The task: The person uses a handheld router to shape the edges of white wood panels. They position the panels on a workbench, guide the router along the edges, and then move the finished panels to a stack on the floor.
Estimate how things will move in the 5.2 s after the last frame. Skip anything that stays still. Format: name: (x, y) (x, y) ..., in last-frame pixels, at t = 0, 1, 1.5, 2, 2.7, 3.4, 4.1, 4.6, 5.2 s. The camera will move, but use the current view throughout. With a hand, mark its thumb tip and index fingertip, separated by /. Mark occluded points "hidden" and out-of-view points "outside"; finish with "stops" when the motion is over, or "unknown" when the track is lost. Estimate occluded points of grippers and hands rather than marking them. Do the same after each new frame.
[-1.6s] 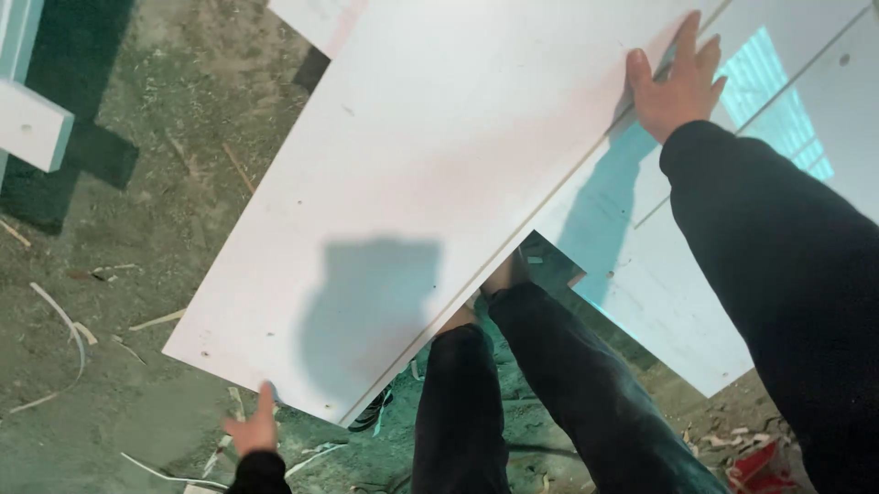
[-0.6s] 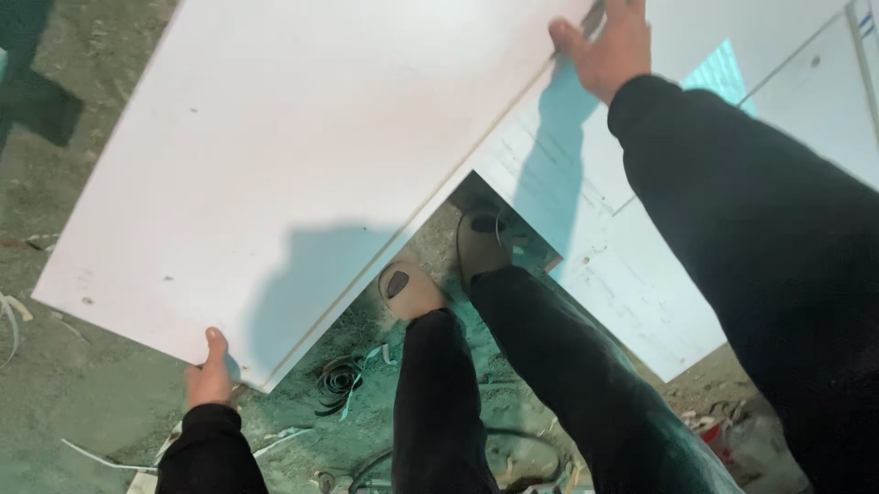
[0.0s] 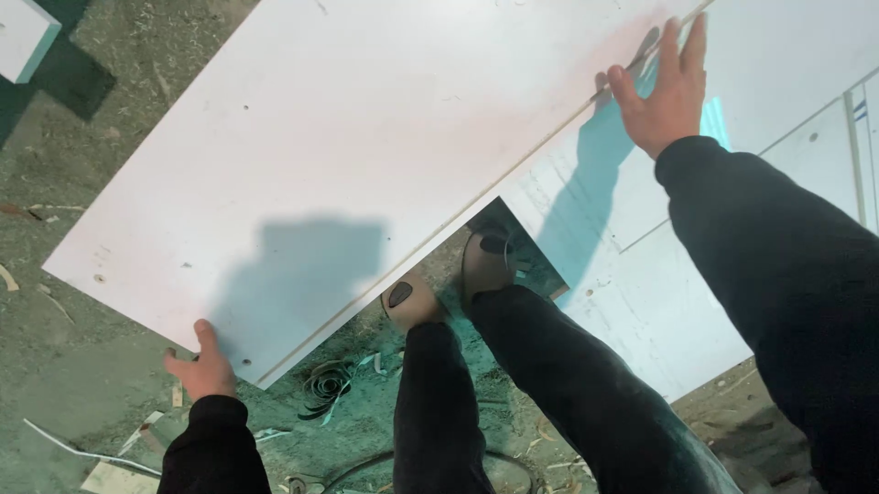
long grooved white panel: (398, 130) outside stops
left hand: (199, 324)/(168, 354) outside unknown
right hand: (613, 70)/(672, 20) (42, 349)/(112, 265) unknown

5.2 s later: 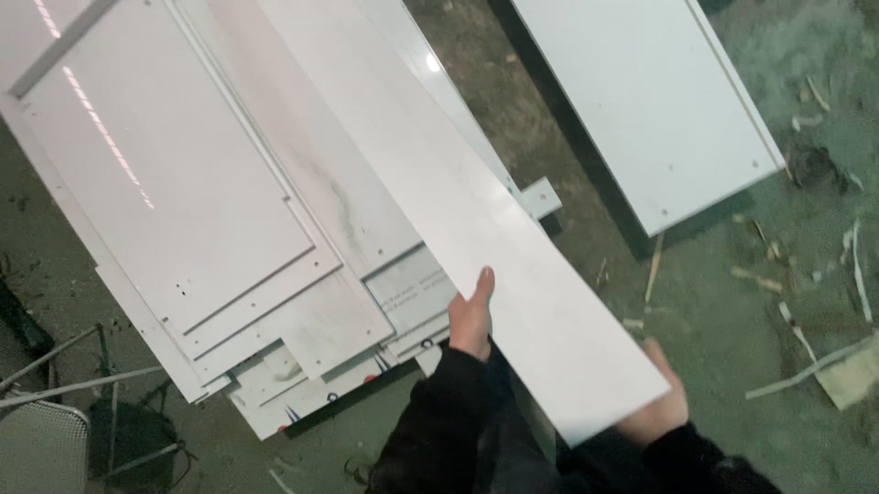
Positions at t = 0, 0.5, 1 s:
narrow white panel: (433, 178) (478, 169) (467, 152)
left hand: (487, 269)/(481, 269) (504, 243)/(477, 247) (471, 203)/(486, 201)
right hand: (657, 320)/(597, 320) (664, 373)/(673, 336) (681, 439)/(623, 412)

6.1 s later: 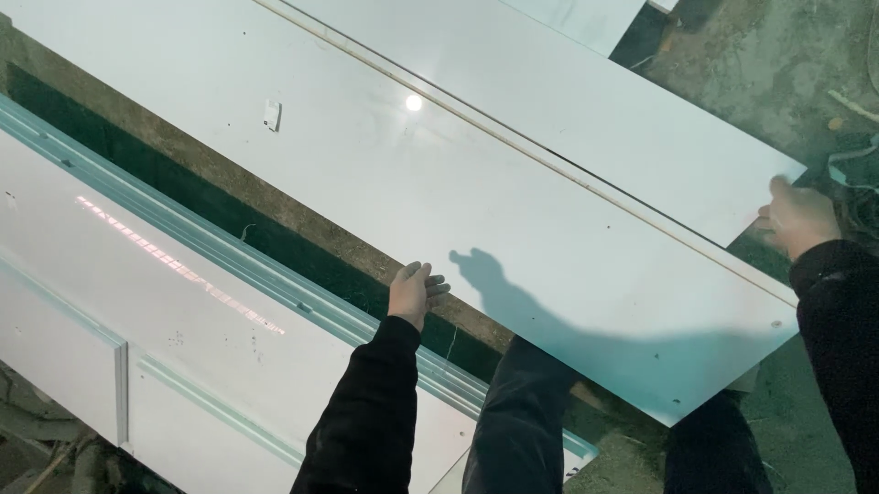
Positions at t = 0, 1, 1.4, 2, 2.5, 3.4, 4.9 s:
wide white panel with notched corners: (55, 350) (55, 350) (55, 350) (55, 350) outside outside outside
left hand: (427, 266)/(417, 263) outside outside outside outside outside outside
right hand: (780, 194)/(776, 201) (714, 449)/(716, 430) outside outside outside (330, 457)/(338, 459) outside

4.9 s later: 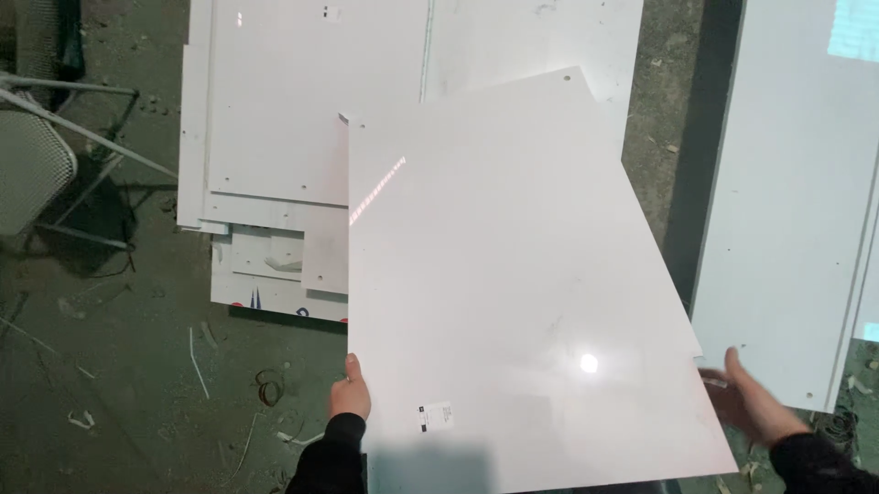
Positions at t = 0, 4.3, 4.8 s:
wide white panel with notched corners: (508, 295) outside outside
right hand: (726, 340)/(673, 362) outside outside

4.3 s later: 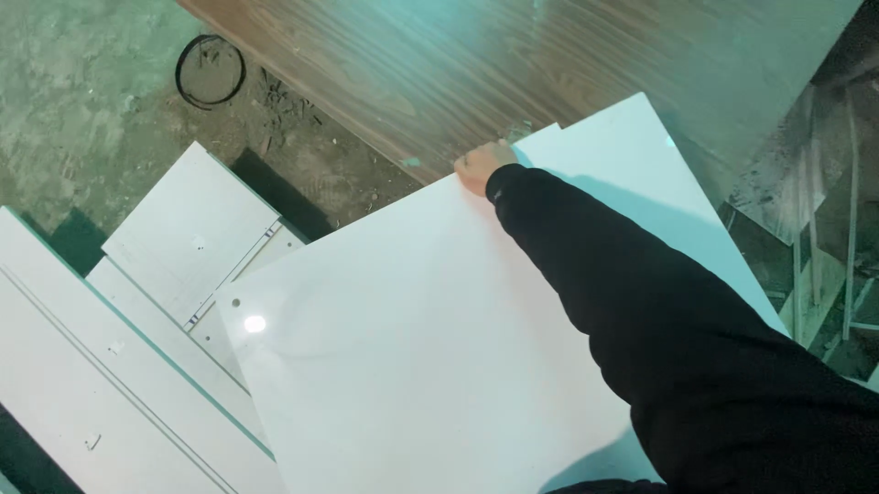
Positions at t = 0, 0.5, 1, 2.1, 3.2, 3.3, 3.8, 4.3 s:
wide white panel with notched corners: (481, 343) (428, 331) (482, 207) (537, 140) (545, 149) (547, 151) (547, 160) (564, 179)
right hand: (461, 159)/(473, 172) (406, 163)/(413, 151) (529, 289)/(526, 258) (568, 309)/(569, 308) (563, 318)/(560, 321) (541, 335)/(539, 332) (574, 327)/(582, 318) (580, 318)/(582, 310)

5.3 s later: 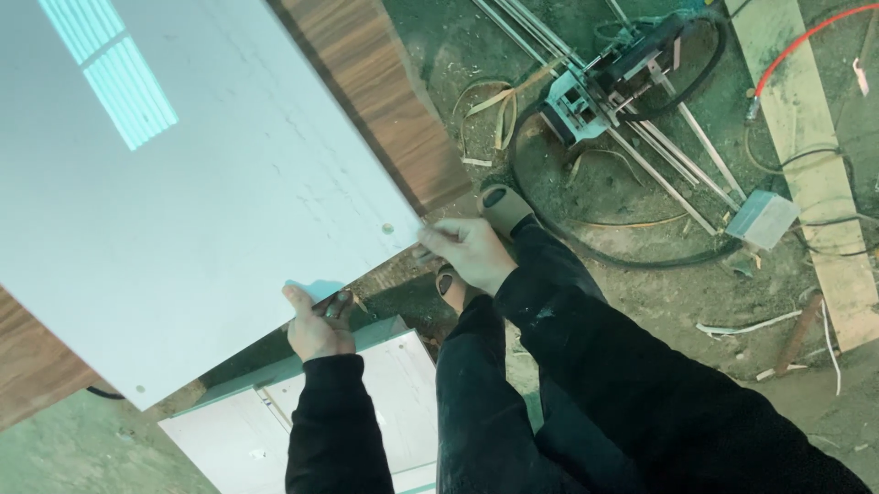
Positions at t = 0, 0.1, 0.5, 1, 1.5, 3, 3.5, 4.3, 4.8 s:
wide white panel with notched corners: (172, 172) (180, 174) (218, 177) (245, 185) (249, 179) (247, 212) (248, 207) (287, 244) (287, 244)
left hand: (285, 286)/(310, 301) (294, 284)/(318, 297) (333, 274)/(357, 288) (369, 246)/(398, 269) (312, 326)/(350, 334) (245, 366)/(288, 371) (225, 340)/(234, 355) (473, 300)/(478, 315) (574, 258)/(584, 260)
right hand: (412, 235)/(408, 243) (417, 226)/(416, 240) (452, 196)/(460, 213) (483, 137)/(500, 153) (414, 55)/(453, 68) (376, 203)/(356, 160) (412, 276)/(397, 231) (649, 88)/(635, 61) (647, 93)/(641, 75)

